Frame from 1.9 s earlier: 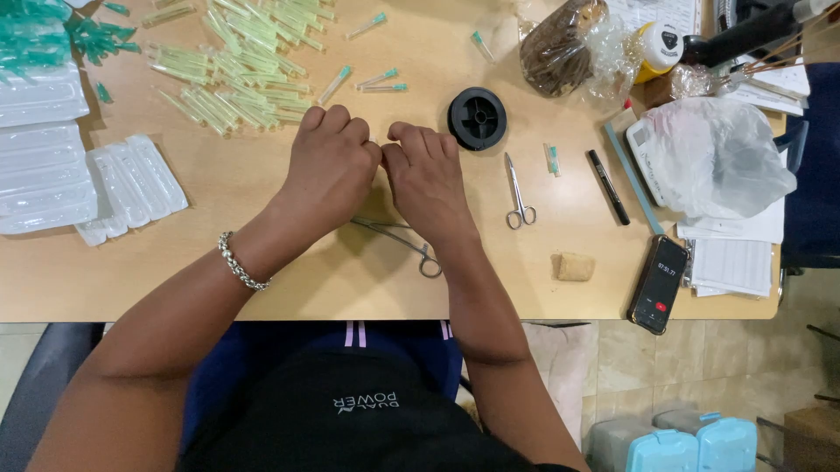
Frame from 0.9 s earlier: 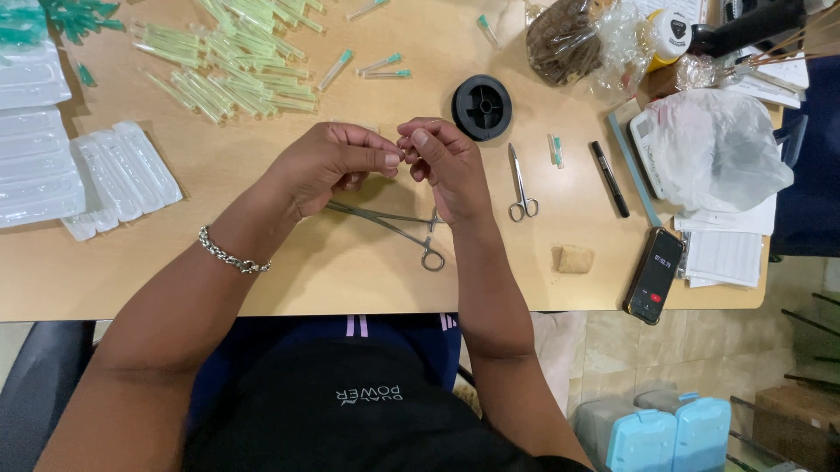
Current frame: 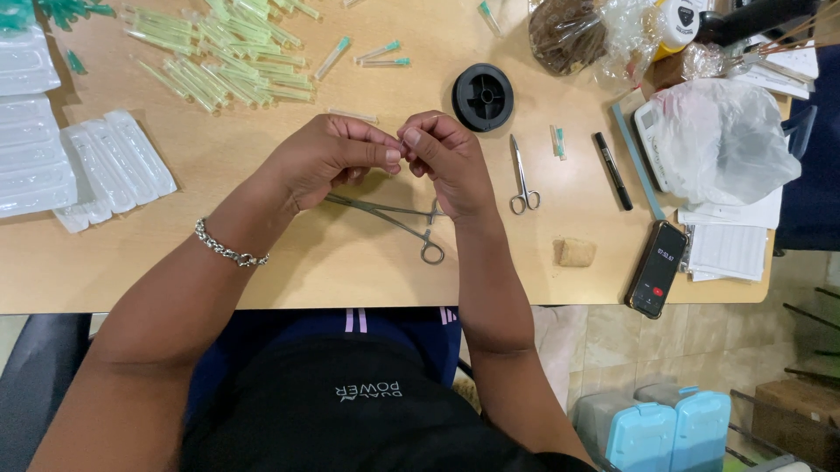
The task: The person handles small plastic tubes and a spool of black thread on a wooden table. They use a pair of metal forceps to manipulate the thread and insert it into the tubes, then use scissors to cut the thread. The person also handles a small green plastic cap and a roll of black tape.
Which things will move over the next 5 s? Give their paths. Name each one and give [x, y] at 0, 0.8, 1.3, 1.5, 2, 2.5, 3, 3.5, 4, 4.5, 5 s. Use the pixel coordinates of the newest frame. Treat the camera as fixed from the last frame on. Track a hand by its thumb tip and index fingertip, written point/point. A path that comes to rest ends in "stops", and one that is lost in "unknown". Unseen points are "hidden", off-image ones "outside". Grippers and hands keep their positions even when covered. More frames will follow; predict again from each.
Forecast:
metal forceps: [386, 214] [386, 214] [386, 214] [386, 214] [386, 214] [384, 220] [407, 189] [390, 161] stops
thin needle with thread: [403, 152] [405, 154] [406, 154] [407, 154] [393, 130] [382, 125] [380, 120] [383, 128] stops
left hand: [401, 158]/[400, 149] [401, 158]/[400, 149] [402, 160]/[403, 151] [401, 160]/[402, 150] [394, 143]/[394, 136] [380, 128]/[379, 125] [378, 122]/[376, 116] [382, 127]/[382, 125] [375, 128]/[380, 125] [376, 134]/[382, 133] [379, 137]/[383, 132]
right hand: [407, 129]/[407, 133] [414, 127]/[412, 133] [418, 124]/[416, 130] [421, 121]/[413, 127] [426, 229]/[426, 189] [435, 262]/[432, 219] [382, 285]/[384, 238] [439, 244]/[365, 230] [447, 239]/[380, 240] [390, 232]/[384, 249] [395, 233]/[390, 249]

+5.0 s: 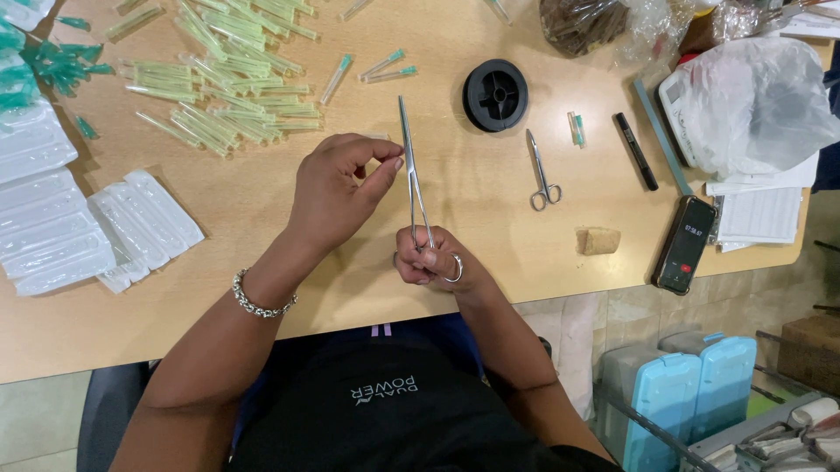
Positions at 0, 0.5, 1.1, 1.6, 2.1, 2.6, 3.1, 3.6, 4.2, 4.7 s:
metal forceps: [413, 185] [414, 187] [413, 193] [414, 189] [404, 214] [480, 260] [420, 199] [412, 195] stops
thin needle with thread: [402, 156] [401, 158] [393, 146] [402, 160] [360, 126] [366, 117] [394, 149] [400, 156] stops
left hand: [397, 160]/[401, 153] [393, 161]/[399, 156] [389, 152]/[391, 148] [399, 160]/[400, 157] [349, 129]/[352, 124] [370, 132]/[365, 122] [397, 156]/[392, 148] [394, 166]/[394, 158] stops
right hand: [422, 254]/[418, 264] [467, 254]/[411, 265] [479, 264]/[402, 270] [484, 259]/[403, 266] [476, 271]/[406, 291] [567, 352]/[482, 347] [497, 283]/[408, 284] [489, 277]/[401, 277] [483, 267]/[413, 277] [458, 263]/[416, 276]

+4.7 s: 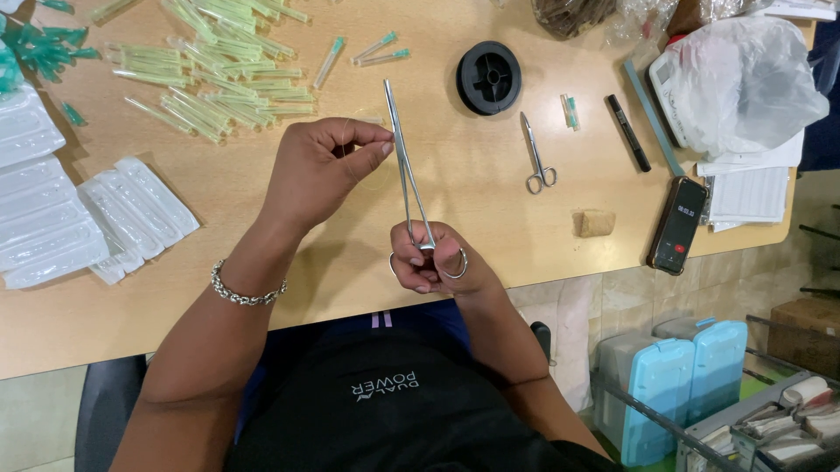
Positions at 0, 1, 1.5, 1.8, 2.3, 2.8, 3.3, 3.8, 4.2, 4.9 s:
metal forceps: [407, 177] [410, 179] [412, 182] [413, 183] [415, 184] [442, 224] [438, 233] [436, 235] [435, 239] [431, 240]
thin needle with thread: [392, 142] [395, 146] [396, 149] [397, 150] [401, 153] [399, 154] [408, 178] [406, 180] [407, 182] [407, 188]
left hand: [388, 149]/[391, 139] [388, 155]/[394, 139] [388, 160]/[397, 143] [388, 161]/[396, 142] [391, 167]/[401, 149] [399, 165]/[399, 152] [406, 190]/[410, 175] [401, 189]/[407, 174] [404, 192]/[408, 175] [405, 200]/[409, 181]
right hand: [456, 244]/[413, 261] [473, 239]/[414, 262] [479, 240]/[416, 265] [473, 244]/[418, 267] [487, 246]/[411, 267] [445, 316]/[452, 284] [443, 314]/[461, 297] [438, 312]/[460, 299] [436, 319]/[460, 300] [429, 316]/[456, 303]

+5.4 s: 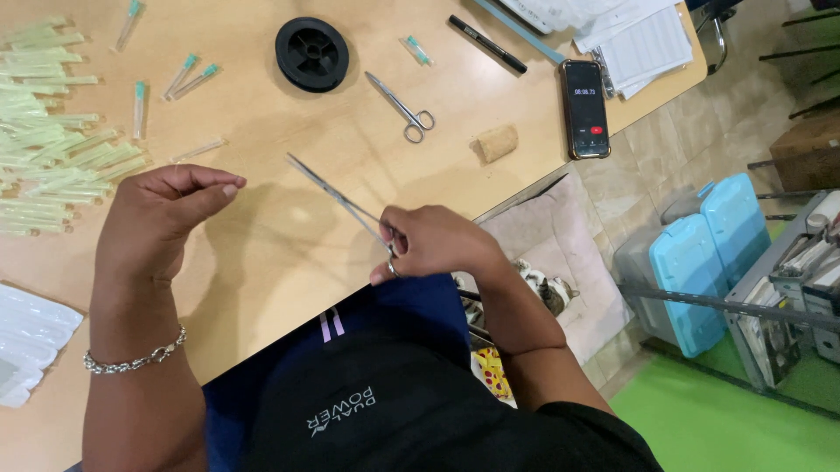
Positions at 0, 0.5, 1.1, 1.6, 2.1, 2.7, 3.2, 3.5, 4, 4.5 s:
metal forceps: [352, 208] [353, 138] stops
thin needle with thread: [241, 185] [240, 174] [227, 166] [224, 158] [229, 158] [236, 165] [198, 148] [247, 172] [202, 158] [294, 77]
left hand: [233, 190]/[233, 180] [238, 176]/[232, 167] [220, 175]/[225, 168] [212, 170]/[218, 169] [220, 171]/[225, 166] [234, 171]/[233, 173] [198, 157]/[187, 136] [249, 184]/[244, 161] [191, 175]/[187, 144] [260, 206]/[265, 191]
right hand: [375, 282]/[392, 244] [366, 152]/[369, 127] [235, 158]/[221, 156] [236, 142]/[233, 147] [243, 137]/[233, 144] [227, 142]/[228, 144] [222, 177]/[228, 179] [231, 139]/[231, 148] [228, 136]/[229, 142] [306, 53]/[301, 51]

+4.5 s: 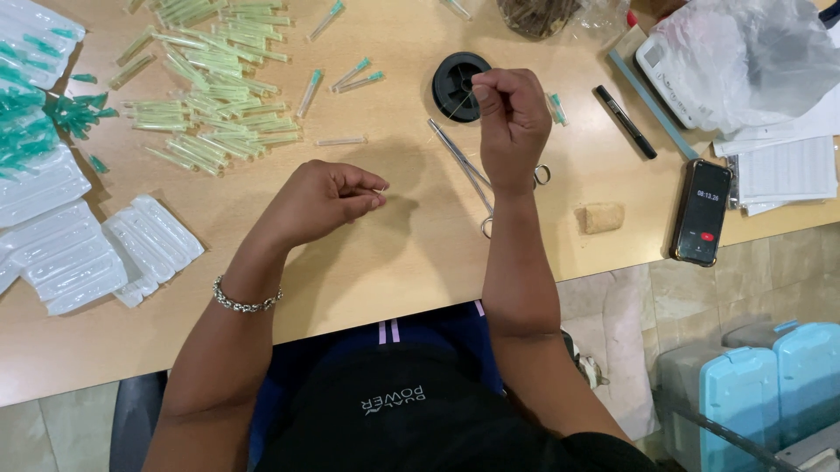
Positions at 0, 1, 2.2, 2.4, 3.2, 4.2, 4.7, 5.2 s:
thin needle with thread: [462, 102] [379, 177] [378, 169] [352, 139] [381, 163] [352, 138] [375, 182] [378, 191]
left hand: [380, 201]/[386, 188] [369, 197]/[376, 173] [378, 185]/[380, 153] [348, 148]/[346, 116] [375, 177]/[378, 152] [358, 152]/[355, 124] [381, 191]/[381, 172] [375, 204]/[381, 180]
right hand: [482, 84]/[478, 82] [391, 169]/[390, 160] [387, 146]/[379, 145] [373, 162]/[367, 162] [388, 145]/[382, 147] [392, 143]/[385, 134] [387, 159]/[350, 164] [396, 153]/[392, 152]

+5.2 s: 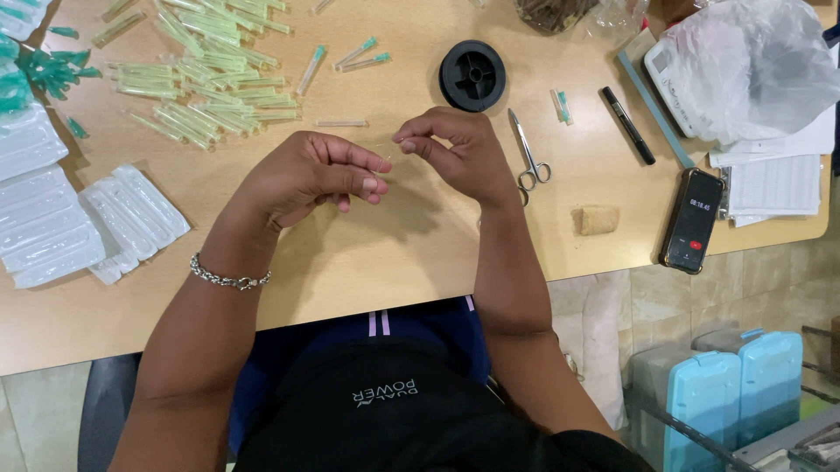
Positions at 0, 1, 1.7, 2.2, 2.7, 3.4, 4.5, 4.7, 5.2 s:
thin needle with thread: [378, 178] [371, 158] [351, 120] [372, 150] [382, 153] [368, 130] [379, 162] [367, 137] [365, 128]
left hand: [375, 191]/[381, 167] [363, 179]/[373, 160] [346, 129]/[345, 98] [374, 164]/[378, 133] [377, 159]/[385, 139] [365, 136]/[364, 103] [378, 172]/[386, 157] [370, 158]/[376, 137] [369, 133]/[368, 113]
right hand: [400, 140]/[397, 139] [385, 157]/[378, 146] [363, 162]/[361, 159] [388, 129]/[383, 131] [397, 122]/[392, 124] [381, 133]/[377, 136] [388, 132]/[376, 135] [381, 133]/[376, 136] [382, 128]/[377, 136]

